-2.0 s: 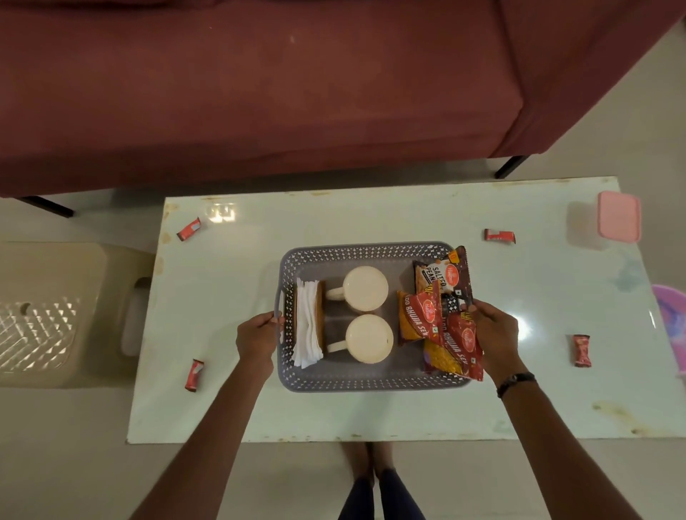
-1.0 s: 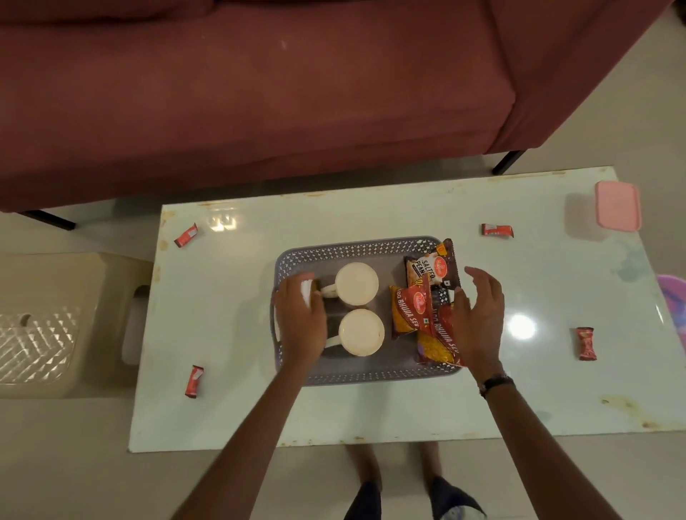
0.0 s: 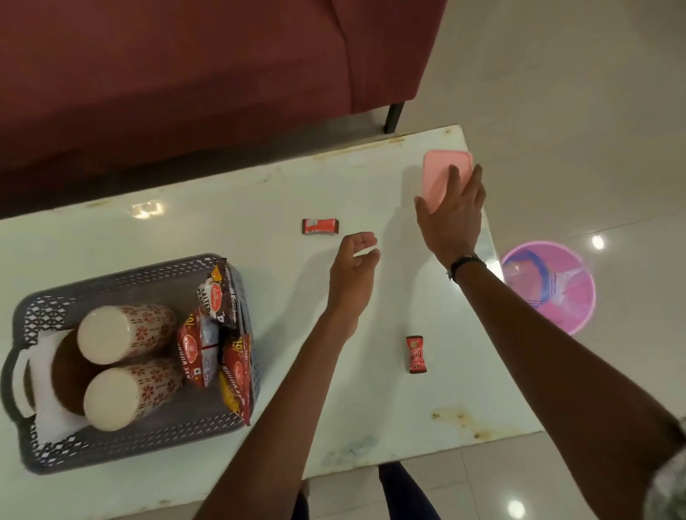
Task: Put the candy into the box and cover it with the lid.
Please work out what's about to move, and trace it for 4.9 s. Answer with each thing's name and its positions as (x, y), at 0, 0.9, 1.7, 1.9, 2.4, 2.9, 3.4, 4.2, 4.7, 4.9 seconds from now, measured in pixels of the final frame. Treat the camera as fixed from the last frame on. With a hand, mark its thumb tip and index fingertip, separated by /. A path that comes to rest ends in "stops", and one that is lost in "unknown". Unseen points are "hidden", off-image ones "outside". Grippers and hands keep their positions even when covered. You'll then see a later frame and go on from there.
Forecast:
clear plastic box: (443, 188) (340, 306) (343, 296) stops
pink lid: (447, 179) (372, 295) (427, 269) stops
red wrapped candy: (416, 354) (416, 354) (416, 354) (416, 354) (412, 353) (345, 295) (341, 302) stops
red wrapped candy: (320, 226) (320, 226) (320, 226) (320, 226) (320, 226) (327, 236) (332, 295) hidden hidden hidden
left hand: (375, 251)/(375, 236) (303, 276)/(354, 293) (333, 292)/(324, 289) (336, 301)/(328, 298) (314, 253)/(310, 238) (319, 233)/(323, 225) (331, 295)/(326, 283) outside outside outside
right hand: (419, 194)/(456, 165) (369, 316)/(369, 281) (430, 285)/(431, 274) (427, 286)/(439, 277) (404, 357)/(406, 342) (348, 309)/(359, 286) (375, 308)/(372, 289) outside outside outside

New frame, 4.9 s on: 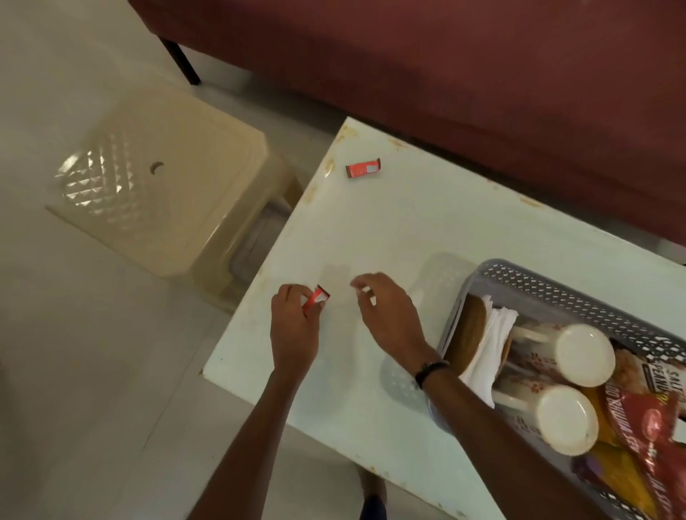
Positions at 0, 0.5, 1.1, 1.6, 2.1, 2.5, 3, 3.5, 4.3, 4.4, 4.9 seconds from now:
red wrapped candy: (315, 298) (322, 264) (357, 279) (626, 382) outside outside outside hidden hidden hidden hidden
red wrapped candy: (363, 168) (366, 171) (366, 283) (623, 399) outside outside outside hidden hidden hidden hidden
left hand: (321, 298)/(314, 298) (320, 264)/(307, 243) (365, 280)/(356, 285) (650, 397)/(624, 380) outside outside outside outside outside outside outside
right hand: (363, 290)/(352, 282) (371, 195)/(362, 168) (370, 278)/(373, 282) (669, 417)/(650, 404) outside outside outside outside outside outside outside

